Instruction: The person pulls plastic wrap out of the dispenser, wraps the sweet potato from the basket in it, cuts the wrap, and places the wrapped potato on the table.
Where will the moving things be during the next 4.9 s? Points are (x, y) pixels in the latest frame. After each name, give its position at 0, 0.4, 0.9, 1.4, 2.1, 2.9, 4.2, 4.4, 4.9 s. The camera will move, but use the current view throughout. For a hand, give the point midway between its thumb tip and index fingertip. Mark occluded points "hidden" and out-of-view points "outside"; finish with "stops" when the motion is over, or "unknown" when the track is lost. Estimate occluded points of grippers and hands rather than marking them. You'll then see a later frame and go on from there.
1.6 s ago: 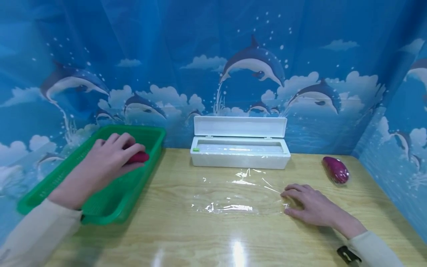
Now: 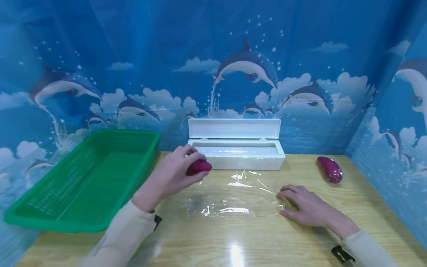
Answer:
purple sweet potato: (196, 167) (221, 174) (235, 178) (236, 181) (230, 180) stops
clear plastic wrap sheet: (234, 194) (234, 194) (234, 194) (234, 194) (239, 195) (238, 191) (237, 178) stops
left hand: (205, 170) (230, 177) (244, 180) (245, 184) (203, 211) (195, 203) (196, 172) (196, 170) (205, 169)
right hand: (278, 204) (278, 204) (278, 204) (278, 204) (285, 218) (282, 217) (279, 172) (277, 171) (280, 174)

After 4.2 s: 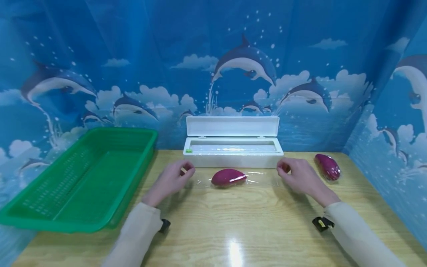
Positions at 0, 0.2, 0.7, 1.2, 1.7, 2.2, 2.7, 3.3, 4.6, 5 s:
clear plastic wrap sheet: (236, 177) (236, 176) (238, 177) (236, 176) (232, 173) (232, 174) (231, 174) stops
left hand: (194, 170) (194, 169) (203, 168) (226, 178) (226, 176) (225, 175) (224, 175) (221, 170) (195, 149) (190, 150)
right hand: (278, 170) (275, 169) (279, 172) (254, 181) (234, 177) (235, 176) (234, 175) (233, 170) (243, 169) (225, 150)

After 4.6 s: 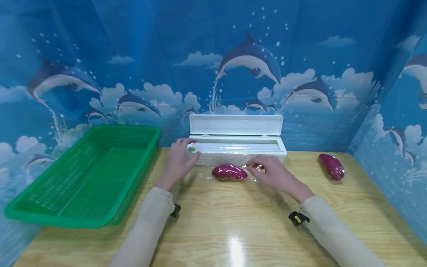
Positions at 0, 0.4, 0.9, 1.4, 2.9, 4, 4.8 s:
green sliding cutter: (191, 149) (191, 149) (191, 149) (190, 148) (220, 149) (268, 150) (282, 151)
right hand: (246, 168) (228, 148) (202, 146) (192, 150) (221, 152) (270, 153) (283, 152)

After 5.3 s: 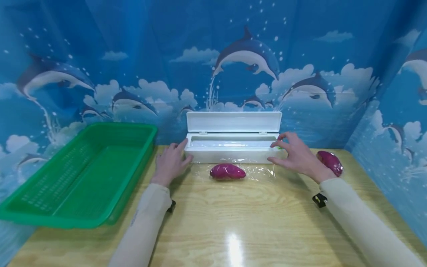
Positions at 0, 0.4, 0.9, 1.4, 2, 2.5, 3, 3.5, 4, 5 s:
purple sweet potato: (227, 171) (227, 171) (227, 171) (227, 171) (225, 171) (220, 170) (224, 175) (230, 180) (235, 181) (233, 177)
clear plastic wrap sheet: (233, 170) (233, 170) (229, 169) (228, 169) (223, 170) (220, 169) (223, 175) (230, 180) (239, 181) (232, 177)
left hand: (189, 147) (188, 151) (210, 165) (206, 161) (208, 152) (210, 160) (214, 184) (227, 181) (227, 180) (219, 178)
right hand: (271, 154) (270, 161) (256, 169) (249, 168) (230, 173) (223, 170) (227, 175) (235, 184) (266, 183) (240, 181)

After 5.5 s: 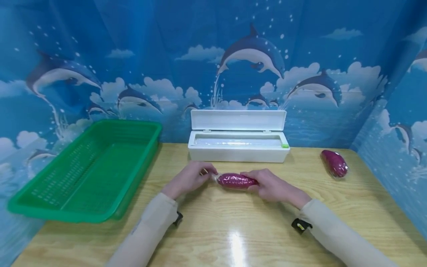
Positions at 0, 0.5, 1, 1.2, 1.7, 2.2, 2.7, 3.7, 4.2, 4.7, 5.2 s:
purple sweet potato: (237, 181) (236, 183) (233, 175) (235, 175) (239, 178) (238, 181) (239, 181) (290, 174) (314, 159) (309, 158) (309, 158)
clear plastic wrap sheet: (236, 181) (236, 183) (233, 175) (235, 175) (239, 178) (238, 181) (239, 181) (290, 174) (314, 159) (309, 158) (309, 158)
left hand: (215, 176) (219, 176) (222, 168) (224, 166) (232, 179) (231, 183) (233, 183) (213, 148) stops
right hand: (244, 182) (242, 184) (240, 175) (241, 175) (245, 181) (245, 183) (246, 184) (293, 177) (317, 162) (312, 164) (313, 161)

